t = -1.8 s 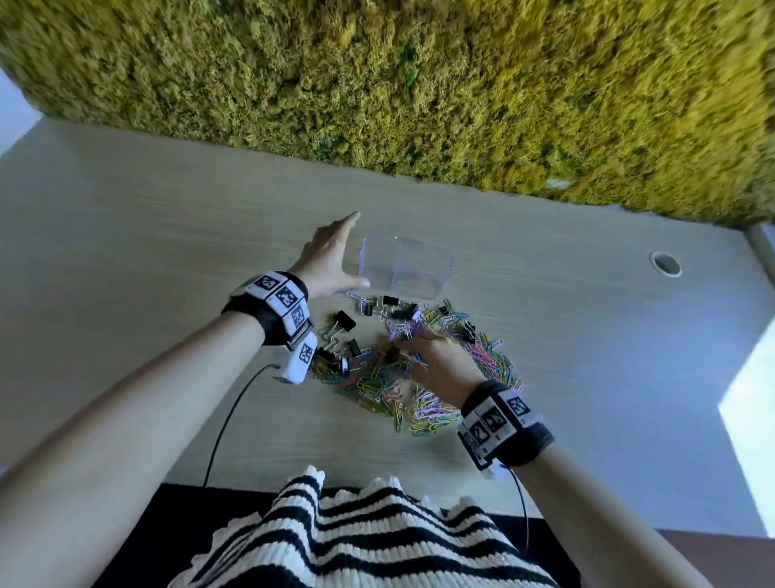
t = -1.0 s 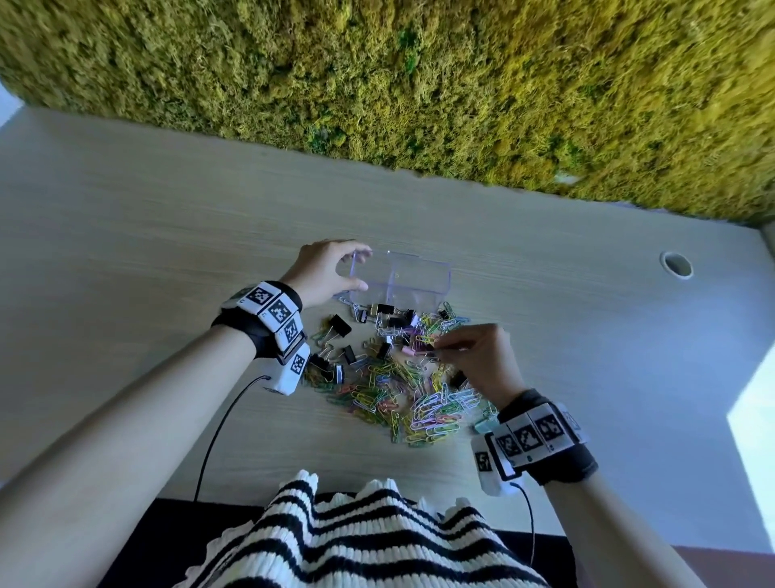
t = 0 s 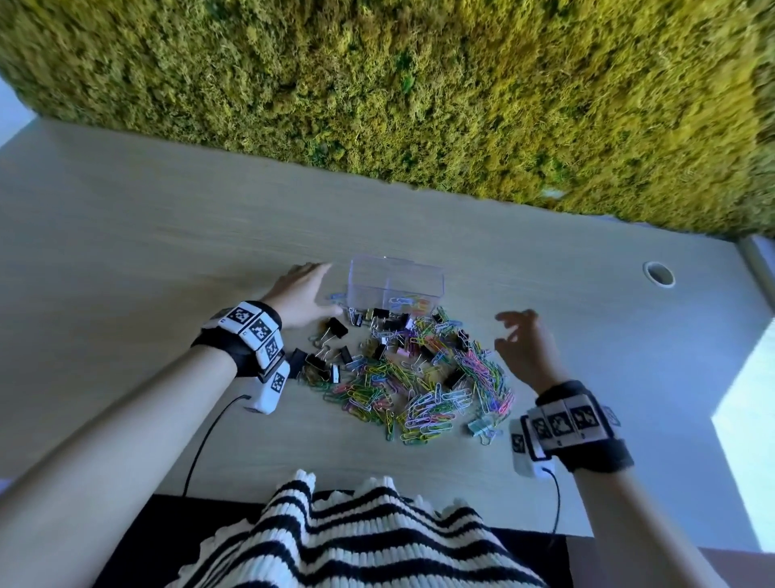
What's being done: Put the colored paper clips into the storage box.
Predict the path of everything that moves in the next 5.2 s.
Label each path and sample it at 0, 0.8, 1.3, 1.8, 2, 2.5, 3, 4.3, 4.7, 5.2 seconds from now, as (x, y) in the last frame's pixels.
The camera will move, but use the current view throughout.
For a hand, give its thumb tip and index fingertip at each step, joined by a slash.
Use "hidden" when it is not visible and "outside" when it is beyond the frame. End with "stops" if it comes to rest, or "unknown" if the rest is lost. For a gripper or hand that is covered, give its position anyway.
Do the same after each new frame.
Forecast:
bunch of colored paper clips: hidden hidden (436, 378) (454, 338) (447, 326) (434, 276) hidden hidden hidden hidden
bunch of colored paper clips: hidden hidden hidden hidden hidden hidden hidden hidden (422, 350) (427, 310)
left hand: (344, 311)/(331, 261) (366, 390)/(389, 343) (414, 373)/(427, 346) (379, 348)/(376, 340) (371, 348)/(365, 340) (335, 331)/(332, 325) (333, 330)/(333, 324) (400, 367)/(412, 333) (367, 372)/(365, 317) (352, 377)/(355, 327)
right hand: (503, 342)/(497, 317) (429, 409)/(454, 378) (446, 381)/(445, 376) (464, 344)/(464, 333) (459, 332)/(462, 319) (450, 274)/(453, 262) (442, 291)/(429, 273) (435, 362)/(432, 334) (412, 361)/(419, 343) (432, 313)/(433, 307)

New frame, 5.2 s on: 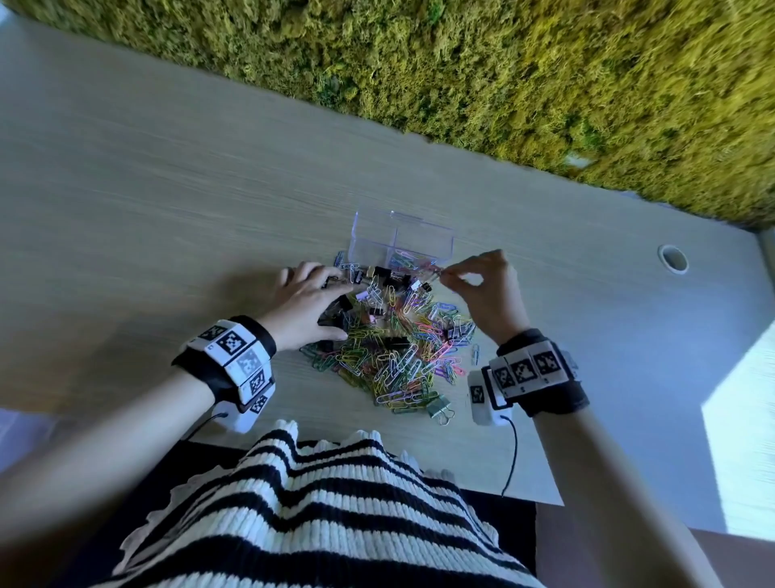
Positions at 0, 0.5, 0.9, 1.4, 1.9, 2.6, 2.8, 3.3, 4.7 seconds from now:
bunch of colored paper clips: hidden hidden hidden hidden (424, 328) (446, 270) (434, 224) hidden hidden
left hand: (347, 334)/(354, 283) (359, 320)/(357, 263) (371, 332)/(372, 280) (391, 336)/(398, 277) (361, 347)/(369, 288) (393, 299)/(411, 276) (391, 302)/(398, 293) (380, 288)/(381, 278) (348, 284)/(342, 284)
right hand: (438, 275)/(439, 268) (429, 239)/(431, 231) (446, 296)/(425, 283) (430, 331)/(409, 304) (414, 346)/(418, 311) (440, 266)/(445, 254) (432, 225)/(434, 218) (438, 269)/(440, 256) (405, 351)/(408, 315)

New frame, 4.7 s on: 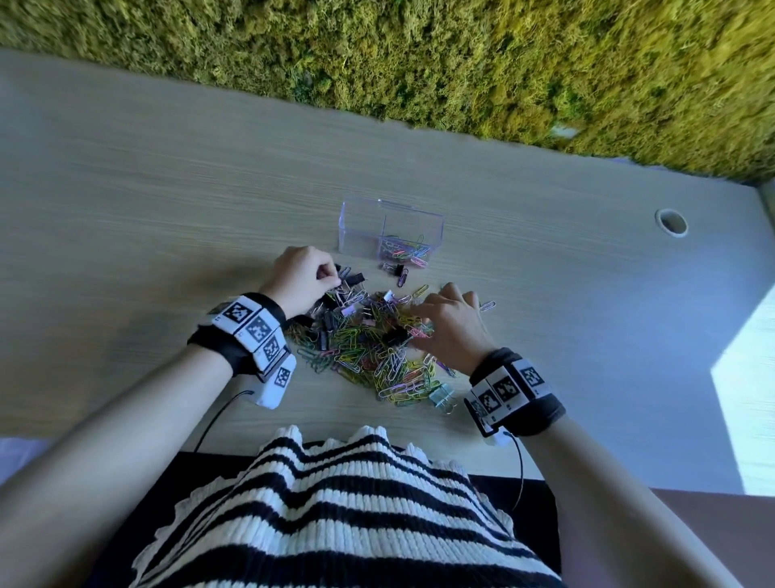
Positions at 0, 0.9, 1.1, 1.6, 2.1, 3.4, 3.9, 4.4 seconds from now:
bunch of colored paper clips: hidden (432, 291) (442, 234) hidden hidden hidden hidden hidden
yellow paper clips: hidden hidden hidden hidden hidden (389, 295) (439, 203) (427, 234)
black binder clip: (395, 336) (393, 322) (398, 320) (358, 288) (304, 266) hidden hidden hidden
left hand: (339, 282)/(334, 282) (408, 336)/(398, 306) (409, 326)/(396, 312) (365, 292)/(370, 280) (301, 266)/(307, 262) (385, 297)/(383, 290) (427, 207)/(420, 202) (416, 235)/(414, 230)
right hand: (403, 343)/(403, 306) (434, 296)/(436, 292) (443, 240)/(443, 240) (412, 233)/(413, 219) (398, 328)/(403, 292) (401, 353)/(412, 299) (397, 372)/(404, 304) (422, 337)/(408, 334)

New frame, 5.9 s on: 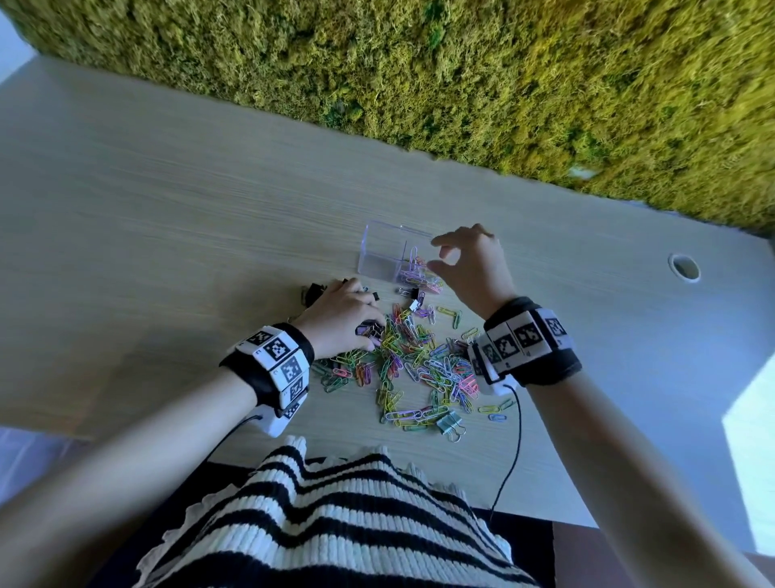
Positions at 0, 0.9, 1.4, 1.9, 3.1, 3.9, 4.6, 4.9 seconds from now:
bunch of colored paper clips: hidden (413, 343) (453, 257) hidden hidden hidden hidden hidden
bunch of colored paper clips: hidden hidden hidden hidden hidden (398, 358) (429, 316) (457, 246)
left hand: (378, 345)/(387, 322) (376, 345)/(380, 318) (396, 367)/(413, 332) (392, 376)/(410, 338) (382, 336)/(388, 285) (374, 374)/(388, 301) (360, 358)/(367, 309) (364, 361)/(373, 313)
right hand: (431, 261)/(432, 242) (413, 346)/(415, 344) (453, 263)/(457, 260) (467, 252)/(465, 247) (449, 349)/(429, 310) (376, 385)/(404, 340) (427, 314)/(429, 306) (454, 237)/(459, 225)

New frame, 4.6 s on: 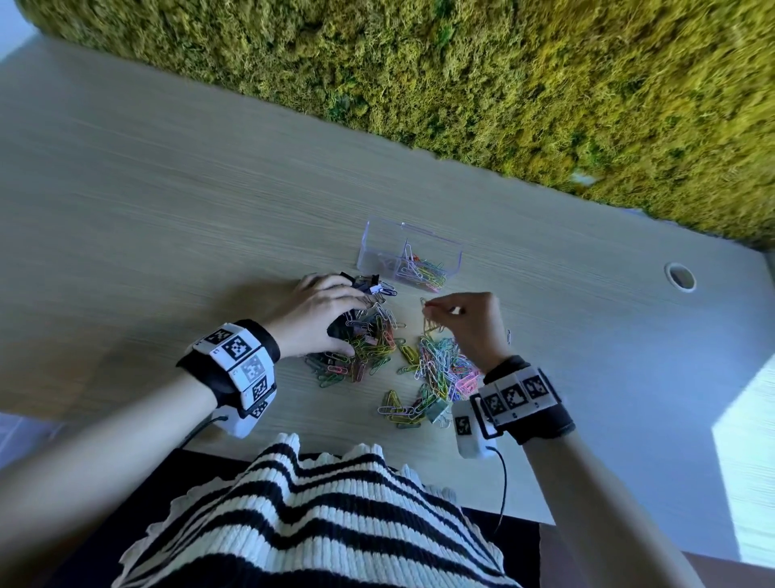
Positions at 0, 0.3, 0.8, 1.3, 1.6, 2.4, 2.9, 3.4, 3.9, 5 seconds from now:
bunch of colored paper clips: (427, 314) (459, 245) hidden hidden hidden hidden hidden hidden hidden hidden
bunch of colored paper clips: hidden hidden hidden hidden hidden hidden hidden hidden (402, 336) (430, 244)
black binder clip: hidden hidden hidden hidden (483, 365) (441, 361) (438, 356) (412, 306) (320, 272) hidden
left hand: (357, 354)/(365, 305) (360, 357)/(371, 309) (357, 359)/(368, 305) (355, 366)/(370, 307) (373, 382)/(395, 320) (443, 356)/(446, 349) (437, 362)/(450, 351) (408, 300)/(404, 300) (318, 257)/(316, 264) (330, 255)/(326, 251)
right hand: (426, 312)/(428, 304) (456, 236)/(461, 224) (497, 245)/(492, 229) (445, 347)/(432, 320) (513, 358)/(517, 324) (491, 414)/(490, 389) (505, 349)/(493, 324) (423, 360)/(439, 333) (410, 339)/(402, 332) (430, 248)/(435, 236)

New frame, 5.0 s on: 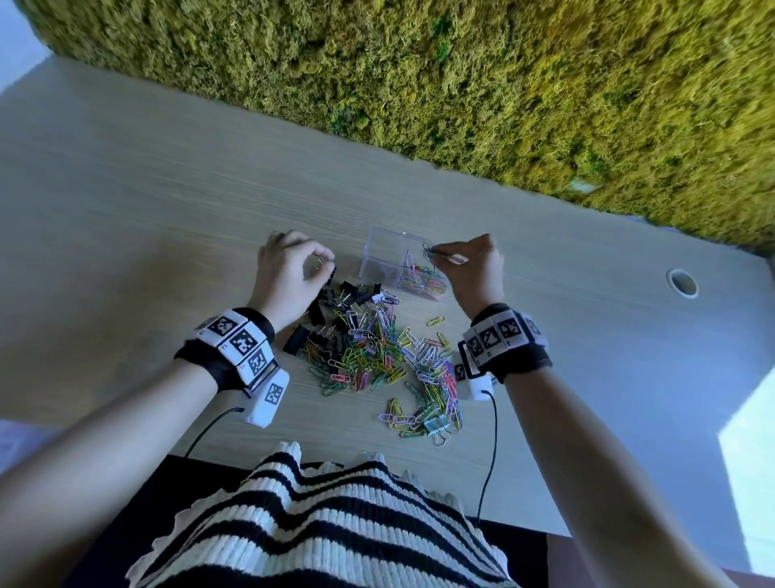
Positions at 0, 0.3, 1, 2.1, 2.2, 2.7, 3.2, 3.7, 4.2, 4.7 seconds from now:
bunch of colored paper clips: hidden hidden hidden (403, 352) (410, 342) (459, 251) (428, 274) hidden hidden hidden
left hand: (332, 265)/(328, 261) (354, 323)/(357, 305) (373, 336)/(372, 327) (367, 335)/(363, 328) (367, 334)/(364, 326) (376, 265)/(361, 204) (384, 266)/(381, 221) (384, 265)/(383, 224) (373, 283)/(361, 224) (372, 349)/(372, 314)
right hand: (431, 257)/(436, 246) (476, 300)/(466, 277) (484, 376)/(495, 350) (407, 353)/(408, 344) (411, 348)/(414, 342) (450, 246)/(456, 233) (432, 266)/(430, 253) (454, 281)/(431, 237) (449, 327)/(428, 301) (427, 400)/(424, 396)

